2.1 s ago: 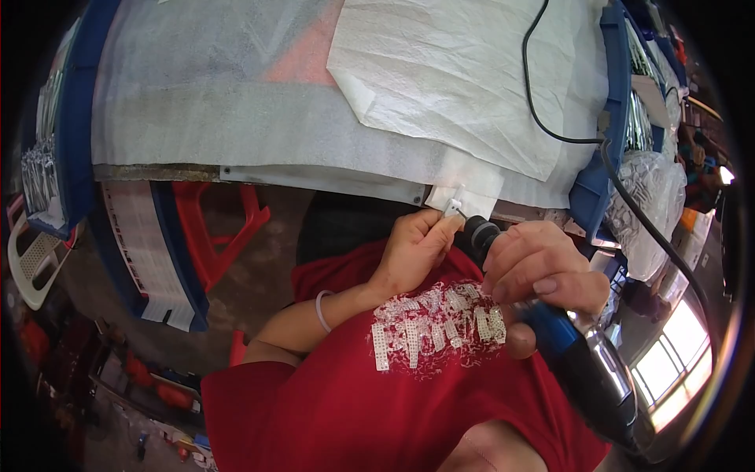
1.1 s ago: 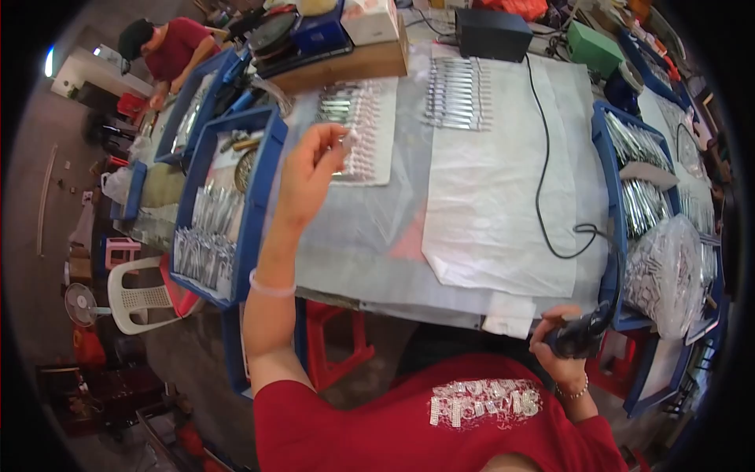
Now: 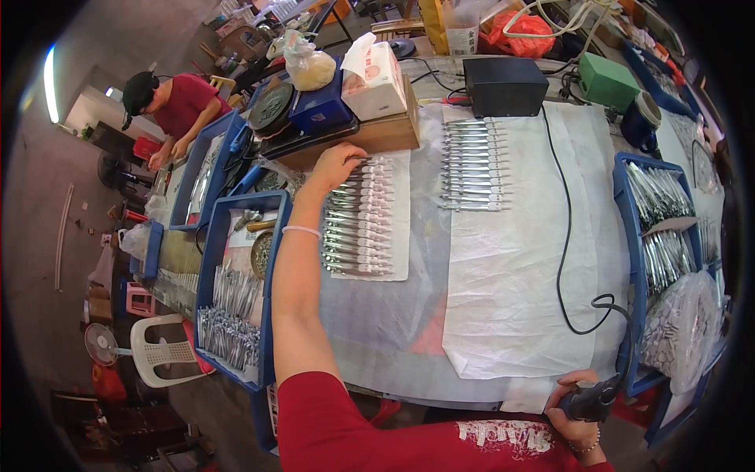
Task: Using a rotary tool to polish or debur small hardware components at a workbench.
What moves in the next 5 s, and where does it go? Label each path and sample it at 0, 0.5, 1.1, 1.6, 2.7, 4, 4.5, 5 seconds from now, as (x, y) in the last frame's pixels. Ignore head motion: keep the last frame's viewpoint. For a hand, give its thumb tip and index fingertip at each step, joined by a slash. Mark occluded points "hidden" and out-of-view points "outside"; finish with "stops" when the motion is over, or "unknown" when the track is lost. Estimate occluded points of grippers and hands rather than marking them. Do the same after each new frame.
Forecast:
blue and black corded rotary tool: (587, 402) (579, 400) (576, 403) (571, 402) (572, 397) (567, 397) (568, 393) (587, 410)
left hand: (358, 163)/(363, 157) (351, 172)/(362, 162) (352, 164)/(361, 159) (354, 163)/(358, 162) (357, 158)/(363, 157) (353, 163)/(358, 159) (360, 158)/(366, 156) (336, 161)/(343, 153)
right hand: (547, 415)/(567, 380) (542, 413)/(559, 379) (539, 414)/(557, 381) (535, 414)/(551, 381) (534, 411)/(549, 379) (531, 411)/(545, 378) (532, 408)/(546, 376) (543, 421)/(564, 386)

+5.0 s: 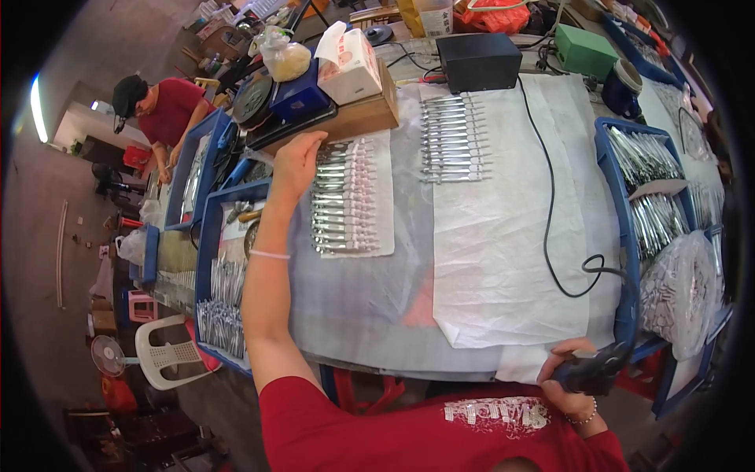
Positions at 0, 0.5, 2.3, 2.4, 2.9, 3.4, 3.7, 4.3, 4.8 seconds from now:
blue and black corded rotary tool: (586, 374) (623, 417) (558, 379) (561, 375) (566, 380) (557, 381) (559, 386) (564, 371) (556, 431)
slim metal component with white head: (454, 178) (454, 178) (507, 383) (504, 379) (506, 392) (517, 389) (516, 386) (521, 373) (521, 377)
left hand: (317, 144)/(323, 136) (442, 248)/(448, 237) (503, 383)/(519, 374) (503, 378)/(517, 366) (501, 384)/(522, 384) (512, 372)/(529, 387) (511, 369)/(527, 384) (518, 376)/(527, 390) (526, 383)/(535, 388)
right hand: (541, 388)/(559, 350) (600, 430)/(620, 382) (533, 394)/(547, 377) (536, 388)/(549, 372) (542, 391)/(551, 374) (534, 392)/(547, 369) (536, 395)/(546, 373) (533, 384)/(542, 360) (537, 455)/(561, 425)

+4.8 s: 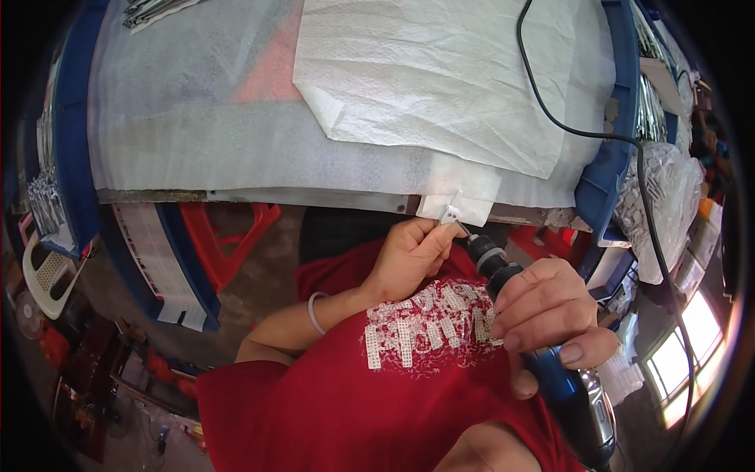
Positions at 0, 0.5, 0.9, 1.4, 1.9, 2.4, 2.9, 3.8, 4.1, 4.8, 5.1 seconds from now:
blue and black corded rotary tool: (549, 360) (537, 353) (522, 354) (529, 352) (541, 352) (537, 350) (538, 341) (532, 344) (526, 342) (541, 344) (537, 340)
left hand: (453, 227)/(465, 239) (451, 227)/(465, 236) (456, 230)/(456, 252) (454, 232)/(456, 251) (452, 230)/(463, 243) (454, 231)/(466, 242) (454, 233)/(463, 244) (453, 230)/(464, 240) (452, 231)/(454, 253) (454, 230)/(464, 241) (454, 231)/(465, 241)
right hand: (507, 391)/(565, 355) (491, 389)/(550, 347) (475, 369)/(524, 339) (478, 366)/(523, 333) (499, 385)/(556, 340) (485, 375)/(539, 338) (485, 362)/(534, 328) (486, 375)/(533, 338) (477, 364)/(520, 335) (493, 375)/(547, 336) (486, 370)/(537, 327)

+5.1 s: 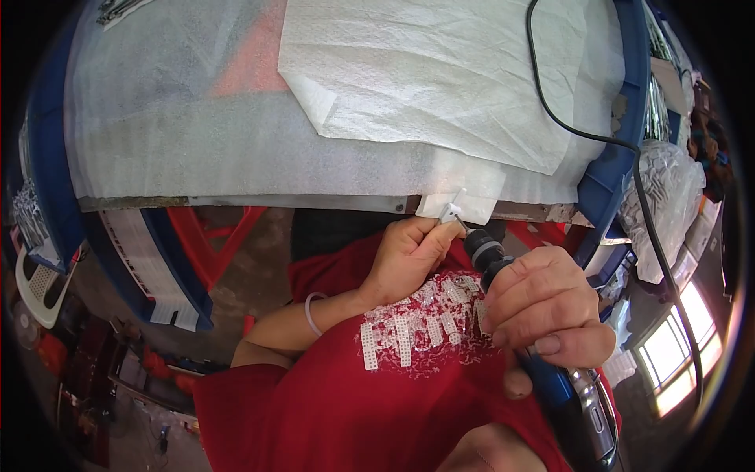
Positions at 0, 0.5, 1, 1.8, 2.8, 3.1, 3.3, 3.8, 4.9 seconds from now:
blue and black corded rotary tool: (545, 358) (597, 367) (594, 327) (557, 336) (567, 328) (566, 335) (566, 345) (568, 351) (576, 355)
slim metal component with white head: (449, 215) (449, 209) (350, 227) outside hidden hidden hidden hidden hidden
slim metal component with white head: hidden hidden hidden hidden outside outside outside (437, 240) (445, 212)
left hand: (453, 228)/(464, 238) (452, 218)/(464, 233) (335, 253)/(357, 207) outside outside outside outside (438, 238)/(453, 247) (449, 225)/(462, 233)
right hand: (493, 386)/(546, 346) (551, 386)/(625, 325) (553, 328)/(588, 269) (499, 324)/(542, 284) (510, 320)/(558, 292) (513, 326)/(560, 302) (516, 335)/(559, 308) (507, 340)/(552, 301) (535, 379)/(602, 329)

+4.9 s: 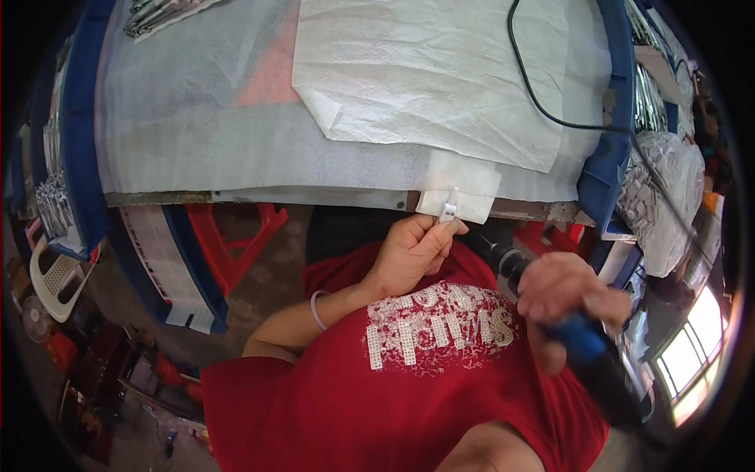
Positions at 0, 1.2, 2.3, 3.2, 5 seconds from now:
blue and black corded rotary tool: (572, 336) (517, 342) (524, 342) (527, 340) (529, 347)
left hand: (452, 225)/(465, 233) (455, 231)/(457, 249) (454, 227)/(464, 240) stops
right hand: (532, 364)/(596, 306) (470, 359)/(510, 329) (472, 366)/(525, 330) (478, 367)/(532, 329) (479, 365)/(525, 317)

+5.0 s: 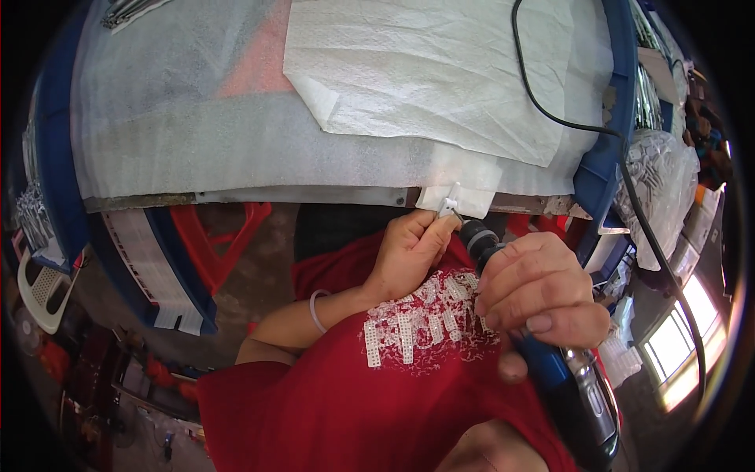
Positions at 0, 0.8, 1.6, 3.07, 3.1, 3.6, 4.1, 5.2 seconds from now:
blue and black corded rotary tool: (543, 348) (596, 230) (539, 246) (559, 241) (558, 240) (538, 212) (536, 227) (519, 212)
slim metal component with white head: (448, 209) (394, 233) outside hidden hidden hidden hidden hidden
slim metal component with white head: hidden outside outside outside outside outside outside (434, 229)
left hand: (449, 220)/(457, 233) (369, 251)/(399, 225) outside outside outside outside outside (430, 207)/(448, 235)
right hand: (492, 367)/(539, 320) (539, 243)/(551, 188) (486, 264)/(505, 221) (520, 254)/(535, 217) (519, 255)/(535, 218) (519, 245)/(527, 208) (515, 268)/(532, 230) (479, 234)/(493, 191)

